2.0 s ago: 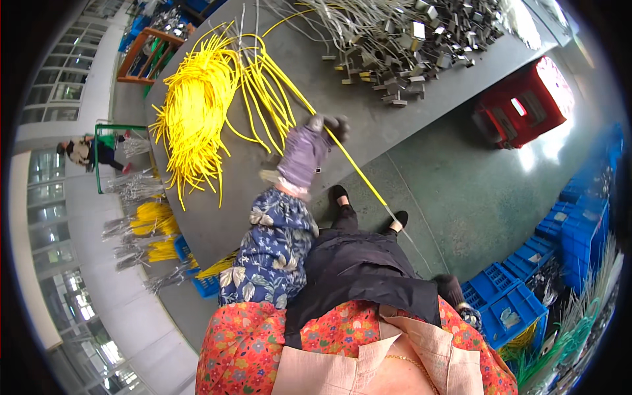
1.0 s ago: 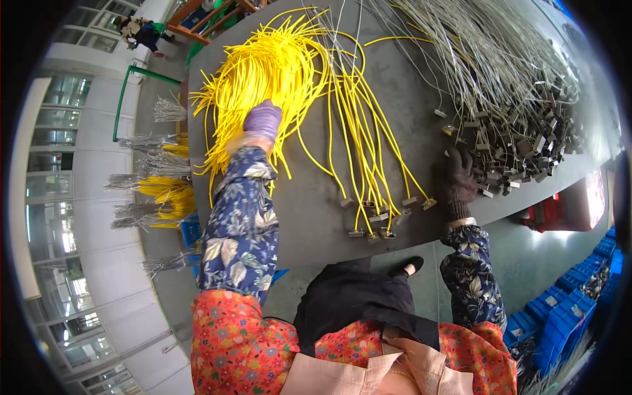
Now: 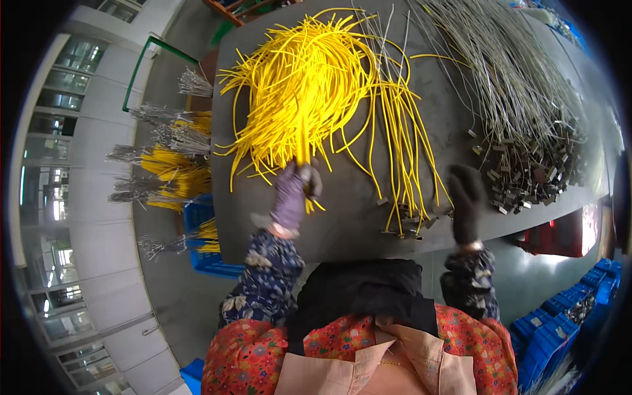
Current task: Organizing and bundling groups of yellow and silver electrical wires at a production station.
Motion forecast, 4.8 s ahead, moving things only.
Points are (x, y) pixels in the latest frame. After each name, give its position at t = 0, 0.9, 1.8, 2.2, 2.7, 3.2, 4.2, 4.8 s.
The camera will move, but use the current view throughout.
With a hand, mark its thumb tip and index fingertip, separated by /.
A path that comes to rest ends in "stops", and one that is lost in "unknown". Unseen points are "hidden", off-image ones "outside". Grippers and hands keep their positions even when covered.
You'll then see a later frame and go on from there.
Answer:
handful of yellow sleeves: (302, 133) (312, 157) (301, 188) (361, 139) (456, 152) (450, 61) (452, 115) (402, 91)
silver wire with metal tab: hidden hidden hidden (482, 160) (463, 236) (478, 248) (439, 221) hidden
left hand: (311, 166)/(316, 165) (315, 161)/(339, 173) (357, 195)/(357, 193) (422, 190)/(419, 191) (481, 191)/(482, 195) (488, 88)/(496, 99) (478, 184)/(473, 186) (410, 163)/(406, 171)
right hand: (452, 180)/(454, 168) (390, 196)/(378, 190) (470, 186)/(475, 178) (485, 219)/(482, 217) (445, 343)/(448, 338) (440, 347)/(441, 345) (443, 321)/(444, 318) (458, 170)/(470, 150)

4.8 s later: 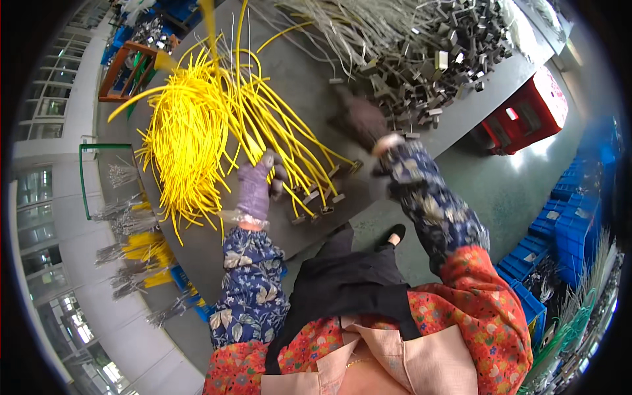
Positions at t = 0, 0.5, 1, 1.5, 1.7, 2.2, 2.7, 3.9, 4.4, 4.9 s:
handful of yellow sleeves: (225, 99) (321, 85) (276, 45) (258, 48) (376, 145) (284, 134) (216, 142) (151, 98) (275, 128) (209, 145)
silver wire with metal tab: hidden (360, 111) (388, 199) (380, 209) (389, 221) (327, 161) hidden hidden hidden hidden
silver wire with metal tab: hidden hidden hidden hidden hidden hidden hidden (369, 203) (356, 206) (312, 174)
left hand: (268, 151)/(274, 159) (353, 120)/(363, 125) (302, 69)/(316, 70) (302, 97)/(313, 100) (380, 197)/(380, 190) (334, 158)/(333, 160) (252, 154)/(261, 157) (212, 64)/(231, 60) (332, 174)/(333, 173) (287, 160)/(293, 165)
right hand: (334, 124)/(337, 98) (380, 215)/(374, 199) (446, 302)/(445, 304) (446, 300)/(445, 302) (444, 301)/(442, 305) (382, 208)/(374, 201) (323, 99)/(330, 84) (443, 287)/(444, 291) (438, 300)/(440, 302) (395, 234)/(390, 226)

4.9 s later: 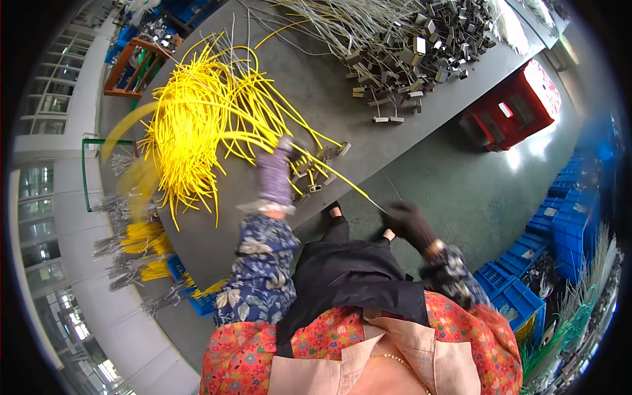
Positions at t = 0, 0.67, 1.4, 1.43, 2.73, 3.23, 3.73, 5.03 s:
handful of yellow sleeves: (212, 123) (186, 124) (222, 81) (215, 81) (243, 119) (217, 85) (321, 105) (246, 79)
silver wire with metal tab: hidden (316, 45) (376, 181) (373, 179) (325, 151) (314, 112) stops
silver wire with metal tab: hidden hidden hidden hidden hidden (360, 63) (400, 172) (389, 192)
left hand: (283, 140)/(288, 146) (251, 131)/(267, 127) (281, 74)/(292, 77) (273, 70)/(284, 72) (305, 134)/(306, 134) (270, 133)/(277, 134) (377, 133)/(383, 139) (311, 85)/(319, 88)
right hand: (387, 217)/(383, 210) (349, 108)/(350, 100) (436, 295)/(437, 296) (436, 294)/(437, 295) (394, 218)/(392, 212) (375, 133)/(379, 120) (431, 285)/(435, 285) (438, 309)/(440, 309)

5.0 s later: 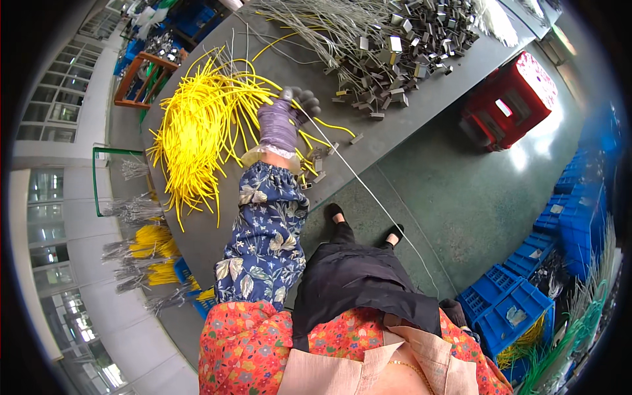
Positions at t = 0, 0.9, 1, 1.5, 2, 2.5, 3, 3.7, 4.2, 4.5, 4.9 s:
handful of yellow sleeves: (232, 89) (268, 151) (284, 140) (323, 110) (276, 82) (275, 85) (286, 109) (260, 148) (297, 83) (317, 92) (292, 100)
silver wire with metal tab: (360, 181) (300, 101) (300, 101) (300, 101) (300, 101) (300, 101) (300, 101) (300, 101) (300, 101) (300, 101) hidden
silver wire with metal tab: hidden hidden hidden (374, 126) (384, 190) (375, 196) (369, 185) (330, 133) (294, 118) (285, 123) hidden
bundle of yellow-sleeved wires: (247, 109) (247, 109) (247, 109) (247, 109) (247, 109) (247, 109) (247, 109) (247, 109) (247, 109) (247, 109) (264, 118)
left hand: (291, 91)/(299, 93) (294, 122)/(298, 130) (275, 124)/(280, 131) (369, 145)/(375, 149) (319, 87)/(333, 87) (310, 99)/(327, 101) (346, 142)/(362, 150) (339, 131)/(345, 140) (314, 123)/(318, 133) (303, 134)/(303, 139) (268, 138)/(268, 148)
right hand: (437, 309)/(440, 309) (341, 165)/(348, 141) (352, 142)/(361, 118) (411, 210)/(411, 213) (437, 318)/(438, 322) (442, 313)/(443, 316) (439, 310)/(440, 313) (381, 197)/(380, 198) (344, 163)/(344, 166) (336, 156)/(340, 145) (321, 165)/(325, 147)

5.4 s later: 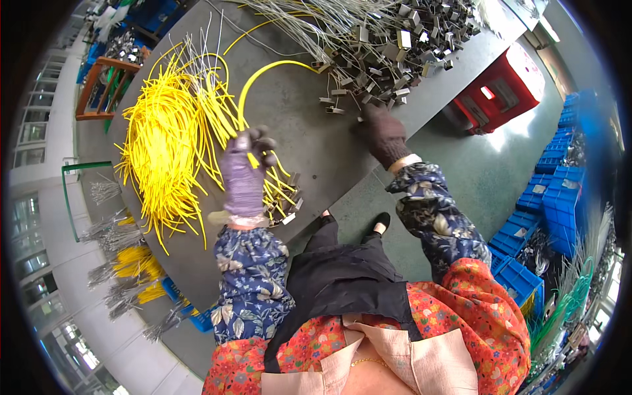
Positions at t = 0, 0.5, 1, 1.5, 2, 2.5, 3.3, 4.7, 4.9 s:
handful of yellow sleeves: (252, 79) (332, 98) (309, 85) (269, 46) (293, 95) (290, 141) (288, 118) (359, 175) (321, 145)
silver wire with metal tab: (326, 54) (352, 103) (377, 178) (374, 177) (369, 182) (341, 190) hidden (248, 118) (248, 118)
silver wire with metal tab: hidden hidden hidden hidden hidden hidden (342, 75) (369, 206) (328, 155)
left hand: (244, 135)/(256, 135) (358, 122)/(367, 129) (334, 91)/(341, 97) (282, 56)/(297, 58) (328, 100)/(339, 106) (320, 148)/(328, 152) (292, 155)/(300, 155) (379, 209)/(385, 208) (336, 156)/(339, 159)
right hand: (363, 125)/(369, 109) (384, 188)/(385, 185) (440, 298)/(441, 302) (442, 291)/(443, 295) (443, 302)/(444, 306) (441, 295)/(443, 296) (368, 149)/(374, 136) (431, 295)/(433, 292) (414, 262)/(416, 252)

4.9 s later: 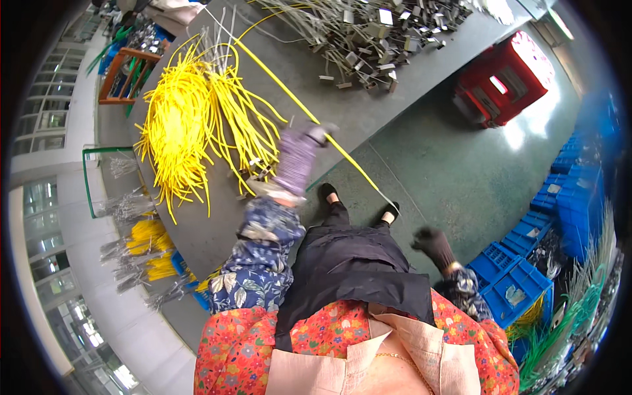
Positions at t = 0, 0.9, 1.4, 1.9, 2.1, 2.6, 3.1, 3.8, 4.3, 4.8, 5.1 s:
handful of yellow sleeves: (301, 107) (267, 70) (267, 70) (267, 70) (267, 70) (267, 70) hidden hidden hidden hidden hidden
silver wire with metal tab: (321, 126) (267, 72) (267, 72) (267, 72) (267, 72) (267, 72) (267, 72) hidden hidden hidden hidden
silver wire with metal tab: hidden (321, 43) (341, 102) (366, 167) (364, 175) (368, 174) (334, 133) hidden hidden hidden hidden
single yellow sleeve: hidden (151, 137) (310, 55) (302, 28) (274, 6) (293, 57) (315, 120) hidden hidden hidden hidden
bundle of yellow-sleeved wires: (239, 118) (239, 118) (239, 118) (239, 118) (239, 118) (239, 118) (239, 118) (243, 119) (249, 92) (243, 92) (224, 88)
left hand: (327, 125)/(331, 130) (144, 156)/(151, 153) (332, 116)/(340, 118) (310, 73)/(314, 74) (282, 61)/(290, 61) (330, 104)/(338, 109) (324, 134)/(334, 139) (255, 152)/(249, 155) (281, 123)/(276, 125) (229, 116)/(226, 118) (228, 121)/(222, 123)
right hand: (413, 247)/(417, 238) (355, 100)/(361, 90) (387, 188)/(385, 188) (444, 296)/(444, 297) (445, 291)/(447, 294) (448, 284)/(449, 287) (404, 208)/(402, 209) (266, 100)/(287, 85) (278, 108)/(287, 93) (282, 120)/(284, 109) (267, 124)/(264, 112)

